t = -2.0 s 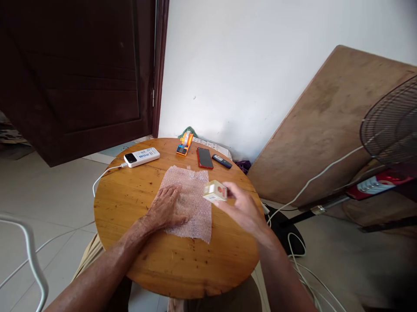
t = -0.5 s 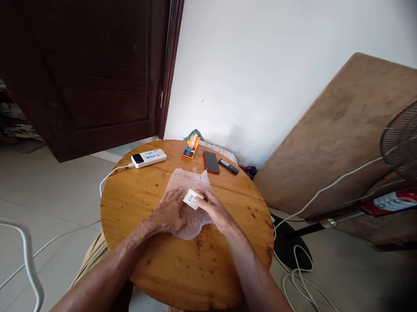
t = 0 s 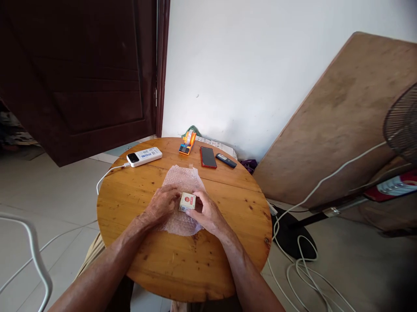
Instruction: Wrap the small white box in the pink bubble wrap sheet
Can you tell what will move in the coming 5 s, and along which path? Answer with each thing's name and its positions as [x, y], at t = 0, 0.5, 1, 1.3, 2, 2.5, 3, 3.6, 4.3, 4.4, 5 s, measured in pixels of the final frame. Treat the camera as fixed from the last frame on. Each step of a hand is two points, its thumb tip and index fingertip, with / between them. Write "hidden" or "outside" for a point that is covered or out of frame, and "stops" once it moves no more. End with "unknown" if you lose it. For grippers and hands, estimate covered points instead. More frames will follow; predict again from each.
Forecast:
pink bubble wrap sheet: [182, 199] [182, 199] [182, 199] [182, 199] [182, 199] [182, 199] [182, 199] [182, 203] [189, 193] stops
left hand: [171, 199]/[181, 197] [172, 200]/[182, 196] [171, 200]/[182, 197] [172, 199]/[182, 198] [174, 199]/[184, 195] [173, 199]/[183, 194] [169, 201]/[179, 196] [172, 229]/[178, 231] [179, 195]/[184, 197] [182, 191]/[186, 193] [186, 194]/[184, 197]
right hand: [189, 211]/[190, 197] [190, 210]/[189, 197] [190, 211]/[189, 193] [191, 210]/[188, 194] [191, 209]/[188, 193] [194, 206]/[192, 188] [192, 209]/[190, 190] [191, 207]/[190, 192] [203, 199]/[199, 190] [200, 199]/[201, 196] [202, 195]/[206, 200]

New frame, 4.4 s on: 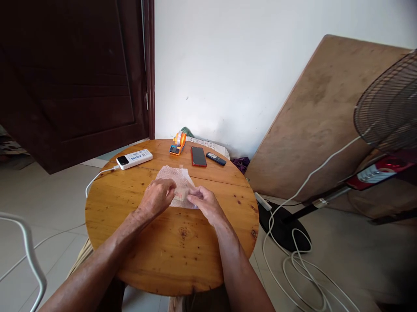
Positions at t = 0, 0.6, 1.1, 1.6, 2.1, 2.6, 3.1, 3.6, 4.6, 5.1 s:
small white box: [180, 197] [179, 198] [180, 206] [180, 205] [180, 207] [179, 206] [174, 207] [171, 207] [174, 209] [176, 208]
pink bubble wrap sheet: [177, 189] [177, 190] [178, 196] [179, 197] [182, 198] [181, 198] [179, 196] stops
left hand: [170, 189]/[175, 191] [175, 192]/[173, 194] [174, 200]/[173, 202] [176, 200]/[173, 203] [174, 202]/[172, 203] [174, 202]/[173, 203] [163, 202]/[166, 200] [155, 200]/[149, 194] [164, 203]/[158, 204] [167, 198]/[162, 198]
right hand: [188, 195]/[190, 193] [190, 191]/[194, 197] [191, 201]/[194, 205] [188, 199]/[190, 197] [189, 203]/[190, 203] [191, 201]/[186, 200] [177, 209]/[173, 206] [176, 210]/[170, 204] [174, 210]/[169, 208] [174, 211]/[172, 205]

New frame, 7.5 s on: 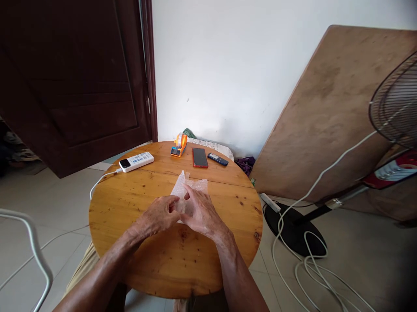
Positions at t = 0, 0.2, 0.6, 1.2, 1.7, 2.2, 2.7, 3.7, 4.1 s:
left hand: [173, 214]/[174, 214] [174, 213]/[173, 214] [176, 212]/[175, 216] [170, 207]/[176, 205] [174, 211]/[181, 208] [177, 215]/[183, 208] [178, 213]/[183, 209] [180, 214]/[187, 210] [176, 217]/[180, 196]
right hand: [181, 214]/[181, 186] [180, 215]/[181, 187] [185, 214]/[183, 184] [186, 215]/[182, 187] [194, 212]/[191, 194] [196, 211]/[198, 200] [199, 210]/[209, 195] [186, 201]/[188, 194] [186, 214]/[185, 193]

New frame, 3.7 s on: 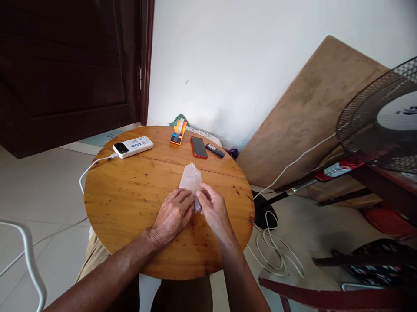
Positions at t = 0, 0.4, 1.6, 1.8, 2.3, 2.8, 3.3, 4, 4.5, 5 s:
left hand: [191, 205]/[197, 201] [187, 208]/[191, 188] [189, 200]/[191, 194] [189, 200]/[192, 193] [189, 200]/[194, 189] [188, 203]/[198, 195] [188, 204]/[198, 192] [188, 202]/[197, 193] [187, 196]/[193, 190] [186, 195]/[180, 175]
right hand: [197, 193]/[196, 185] [196, 205]/[193, 185] [203, 178]/[197, 180] [202, 175]/[194, 177] [203, 176]/[199, 179] [204, 171]/[203, 167] [194, 175]/[194, 174] [196, 170]/[198, 173] [193, 170]/[196, 172] [197, 189]/[195, 189]

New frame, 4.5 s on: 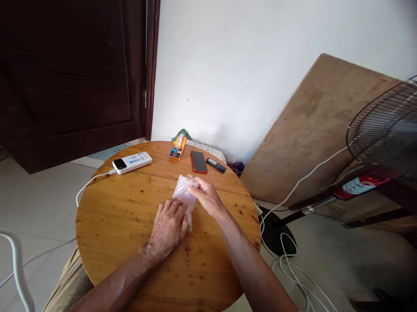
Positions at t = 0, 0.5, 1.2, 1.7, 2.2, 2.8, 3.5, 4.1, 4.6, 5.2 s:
pink bubble wrap sheet: [185, 198] [184, 209] [182, 218] [180, 225] [181, 220] stops
left hand: [182, 215]/[188, 208] [180, 214]/[175, 191] [181, 216]/[182, 208] [174, 228]/[181, 210] [180, 219]/[179, 213] unknown
right hand: [187, 186]/[190, 189] [189, 207]/[187, 207] [190, 226]/[184, 224] [187, 236]/[176, 233] [184, 230]/[181, 216] [181, 224]/[186, 197] [183, 216]/[187, 198] [183, 205]/[185, 192] [186, 196]/[187, 191] [186, 202]/[185, 193]

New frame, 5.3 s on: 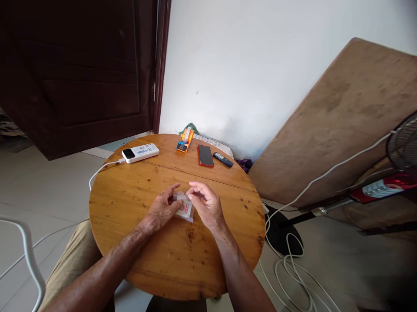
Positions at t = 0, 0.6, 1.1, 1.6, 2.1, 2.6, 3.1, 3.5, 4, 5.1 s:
left hand: [183, 201]/[181, 185] [179, 199]/[179, 184] [178, 198]/[180, 186] [178, 197]/[180, 186] [179, 198]/[179, 184] [177, 195]/[173, 180] [181, 198]/[179, 182] [182, 198]/[180, 183] [181, 196]/[175, 180] [183, 197]/[180, 185]
right hand: [190, 194]/[189, 185] [190, 200]/[180, 195] [188, 202]/[179, 204] [193, 205]/[185, 206] [187, 213]/[182, 188] [188, 213]/[187, 183] [186, 213]/[185, 185] [186, 213]/[184, 187] [187, 212]/[184, 187] [189, 204]/[185, 201]

